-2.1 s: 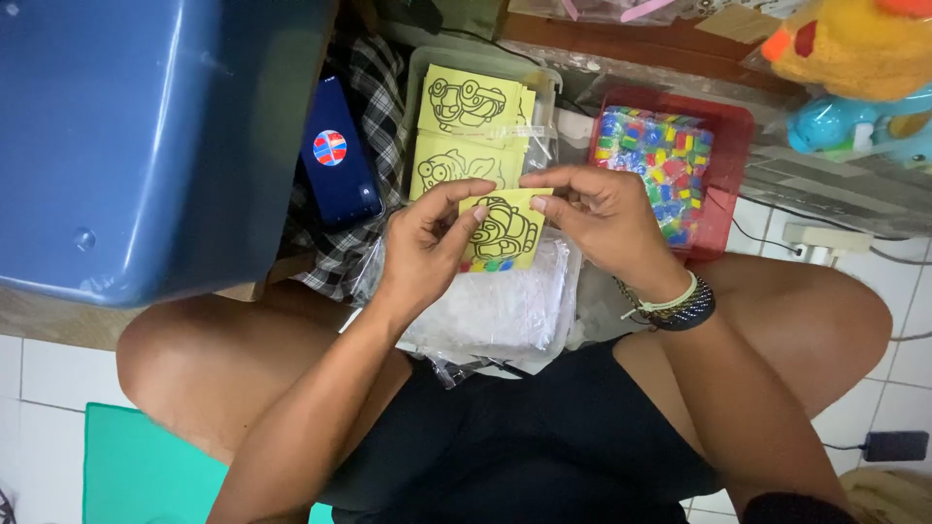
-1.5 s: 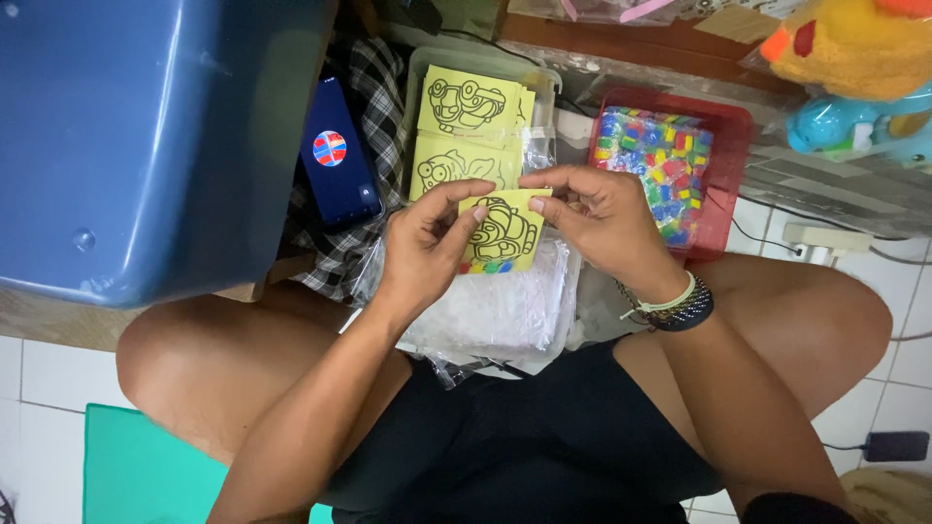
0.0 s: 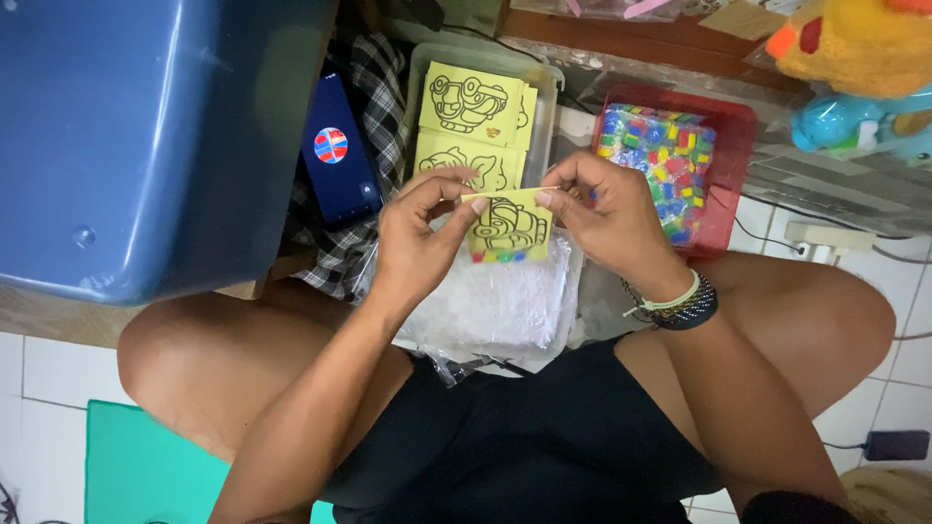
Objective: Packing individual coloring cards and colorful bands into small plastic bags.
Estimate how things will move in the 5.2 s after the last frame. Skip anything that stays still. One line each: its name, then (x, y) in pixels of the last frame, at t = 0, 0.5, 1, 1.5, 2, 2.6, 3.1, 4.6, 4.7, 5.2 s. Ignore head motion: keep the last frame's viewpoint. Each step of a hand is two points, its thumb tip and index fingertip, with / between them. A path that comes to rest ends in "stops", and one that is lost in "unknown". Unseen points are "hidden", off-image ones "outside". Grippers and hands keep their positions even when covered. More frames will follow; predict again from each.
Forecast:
bagged yellow coloring card with color strip: (510, 226) (514, 223) (518, 225) (584, 164) (874, 377) (671, 434) (669, 424) hidden hidden hidden
small clear plastic bag: hidden hidden hidden hidden hidden hidden hidden (511, 208) (506, 206) (495, 181)
left hand: (485, 200)/(479, 195) (487, 205)/(479, 201) (469, 222)/(459, 222) (461, 246)/(463, 245) (498, 298)/(512, 268) (495, 303)/(505, 264) (506, 306)/(504, 271) (474, 210)/(479, 206) (470, 207)/(474, 202) (496, 207)/(495, 192)
right hand: (538, 198)/(542, 192) (543, 194)/(548, 182) (538, 190)/(549, 183) (608, 154)/(608, 164) (880, 424)/(881, 428) (693, 435)/(691, 439) (670, 444)/(691, 428) (547, 207)/(539, 198) (543, 196)/(539, 185) (516, 184)/(525, 145)

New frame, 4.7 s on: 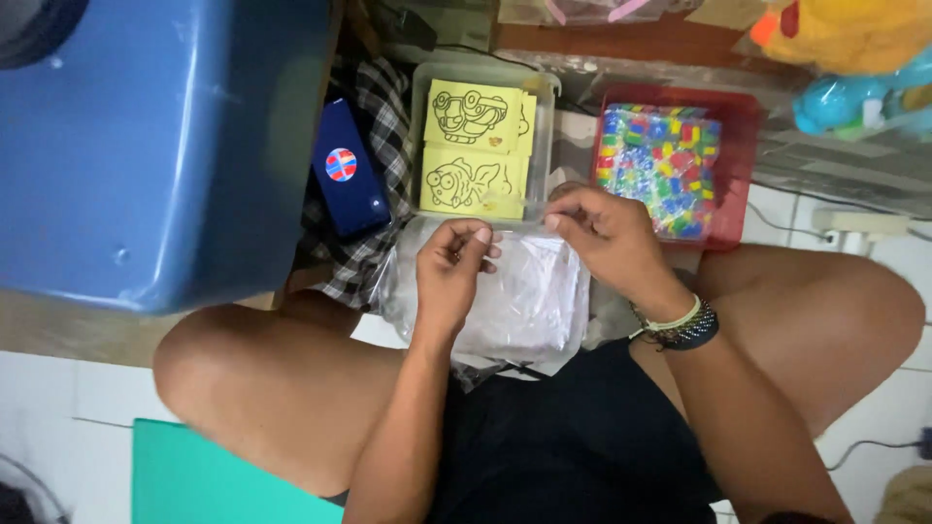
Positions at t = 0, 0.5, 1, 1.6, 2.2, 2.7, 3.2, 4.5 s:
small clear plastic bag: (517, 233) (506, 210) (510, 229) (552, 289) (502, 226) (508, 223) (507, 223) (498, 211)
yellow car coloring card: (473, 116) (473, 116) (473, 116) (473, 116) (473, 116) (473, 116) (479, 107) (564, 127)
left hand: (483, 235)/(486, 229) (507, 235)/(506, 219) (505, 237)/(496, 223) (536, 314)/(541, 294) (493, 258)/(493, 239) (496, 253)/(497, 238) (500, 254)/(500, 240) (493, 246)/(491, 230)
right hand: (552, 222)/(548, 212) (526, 213)/(532, 175) (523, 241)/(525, 202) (536, 190)/(527, 177) (459, 140)/(456, 100) (451, 136)/(465, 131) (479, 150)/(479, 96) (575, 125)/(583, 120)

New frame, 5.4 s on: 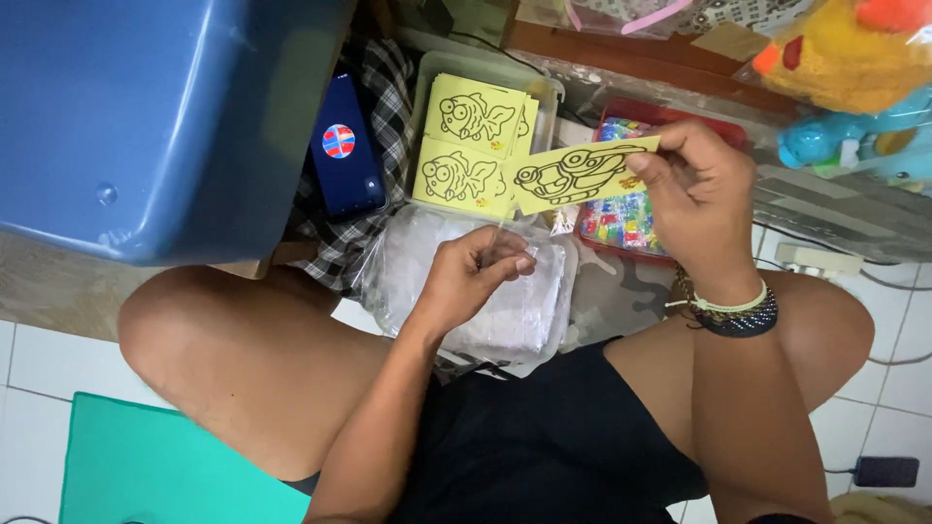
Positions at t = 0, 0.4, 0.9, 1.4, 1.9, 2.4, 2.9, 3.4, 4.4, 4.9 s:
small clear plastic bag: (536, 233) (535, 267) (533, 249) (527, 254) (521, 223) (519, 224) (536, 222) (540, 227) (528, 243) (542, 234)
yellow car coloring card: (580, 175) (560, 219) (535, 239) (524, 275) (508, 248) (514, 247) (530, 247) (527, 252) (515, 249) (533, 249)
strip of colorful bands: hidden hidden hidden hidden hidden hidden (679, 206) (621, 203) (568, 258) (630, 203)
left hand: (524, 262)/(526, 248) (529, 261)/(526, 252) (528, 258)/(523, 251) (528, 258)/(526, 238) (508, 250)/(507, 239) (515, 250)/(506, 240) (529, 250)/(521, 243) (523, 254)/(520, 243) stops
right hand: (636, 153)/(635, 160) (592, 178)/(593, 191) (560, 205)/(557, 196) (551, 251)/(541, 234) (626, 165)/(624, 128) (638, 219)/(645, 208) (690, 177)/(692, 172) (591, 211)/(597, 193) (562, 263)/(559, 266) (605, 204)/(605, 189)

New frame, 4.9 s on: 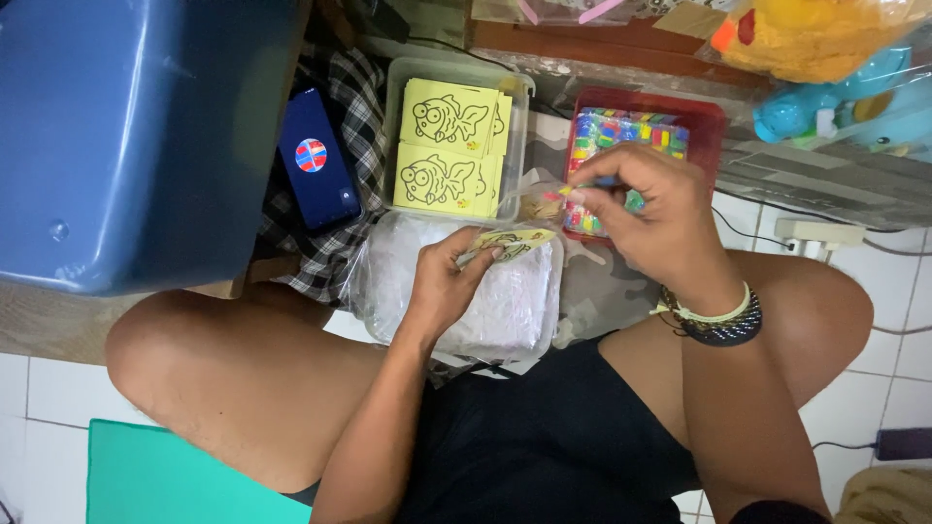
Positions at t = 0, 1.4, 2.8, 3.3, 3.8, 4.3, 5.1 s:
small clear plastic bag: (517, 229) (518, 250) (514, 218) (504, 220) (512, 216) (515, 223) (466, 207)
yellow car coloring card: (513, 243) (516, 258) (508, 241) (503, 239) (520, 236) (512, 250) (471, 229)
strip of colorful bands: (597, 194) (539, 229) hidden (504, 221) hidden hidden hidden
left hand: (497, 255)/(499, 242) (506, 264)/(508, 245) (501, 251)/(496, 244) (500, 250)/(493, 234) (489, 236)/(488, 224) (490, 237)/(488, 213) (444, 219)/(362, 179)
right hand: (572, 195)/(570, 180) (549, 224)/(541, 227) (527, 238)/(546, 143) (532, 227)/(529, 225) (528, 214)/(525, 211) (532, 182)/(536, 222) (531, 219)/(532, 208)

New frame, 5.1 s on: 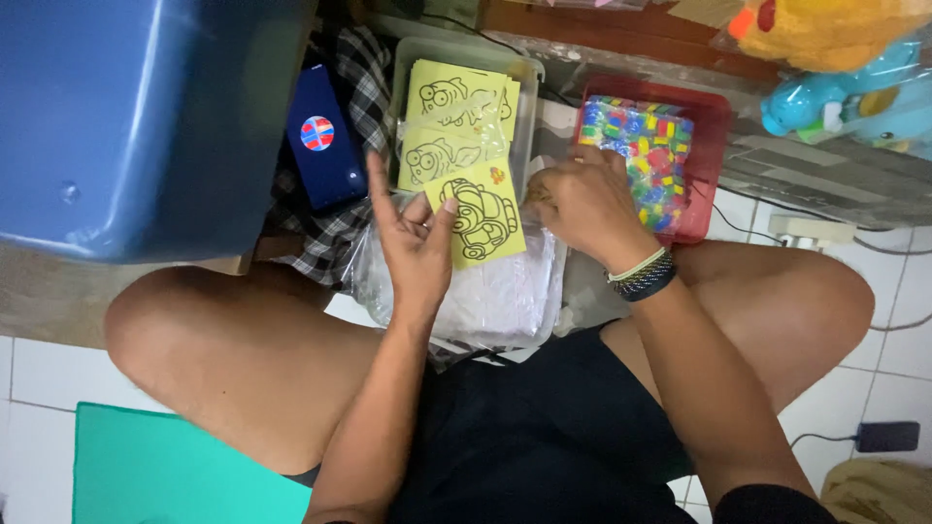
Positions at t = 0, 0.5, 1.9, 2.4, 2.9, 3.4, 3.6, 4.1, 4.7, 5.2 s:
small clear plastic bag: (473, 192) (500, 208) (512, 234) stops
yellow car coloring card: (478, 214) (503, 230) (507, 251) stops
small wooden stick: hidden hidden (538, 201) (532, 185) (520, 200) (514, 210) (533, 193) (535, 181) (527, 193) (523, 199)
left hand: (450, 204)/(368, 161) (463, 205)/(466, 189) (493, 229)/(492, 214) (498, 234)/(497, 219) (498, 234)/(497, 219) (500, 235)/(499, 221) (496, 234)/(495, 220) (494, 225)/(496, 206) (500, 231)/(499, 214) (499, 232)/(499, 213)
right hand: (537, 206)/(538, 195) (555, 213)/(555, 212) (554, 186)/(561, 182) (548, 169)/(556, 162) (535, 183)/(540, 176) (528, 189)/(531, 180) (545, 171)/(551, 161) (554, 155)/(559, 149) (545, 173)/(551, 167) (538, 180)/(543, 167)

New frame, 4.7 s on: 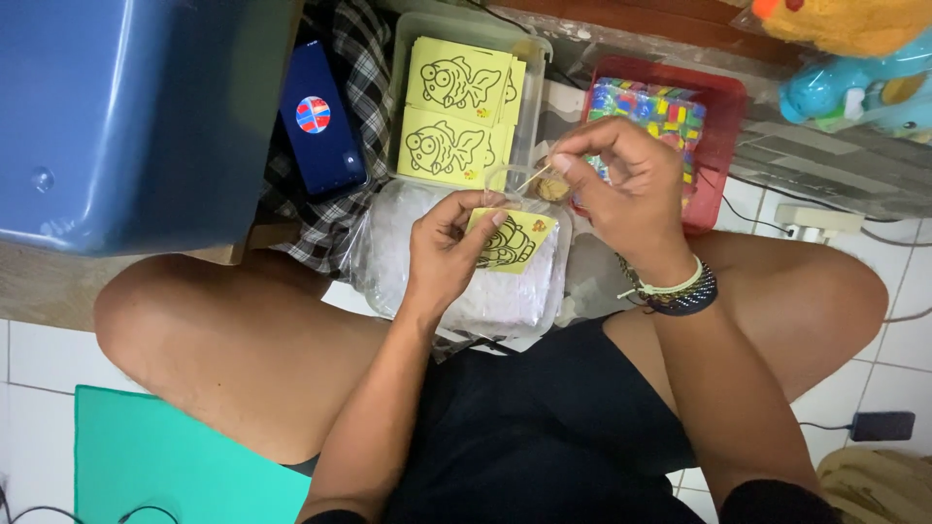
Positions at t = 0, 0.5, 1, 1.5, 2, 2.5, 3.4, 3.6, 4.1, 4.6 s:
small clear plastic bag: (514, 221) (515, 220) (515, 220) (517, 220) (514, 221) (506, 214) (516, 208) (519, 219) (512, 211) (502, 182)
yellow car coloring card: (510, 240) (512, 240) (511, 240) (514, 241) (511, 240) (505, 236) (515, 232) (518, 237) (512, 230) (502, 192)
small wooden stick: (534, 178) (530, 185) (529, 186) (543, 169) (511, 201) hidden hidden hidden hidden hidden
left hand: (505, 217)/(504, 200) (504, 218)/(504, 199) (508, 220)/(505, 200) (507, 219)/(507, 199) (510, 218)/(512, 199) (493, 207)/(492, 192) (482, 205)/(480, 186) (484, 210)/(482, 191) (482, 206)/(481, 189) (478, 196)/(476, 189)
right hand: (554, 157)/(561, 151) (546, 164)/(552, 151) (544, 166)/(548, 156) (560, 148)/(566, 142) (528, 186)/(530, 175) (519, 203)/(532, 119) (523, 187)/(525, 186) (514, 191)/(506, 165) (527, 184)/(513, 183) (528, 182)/(526, 179)

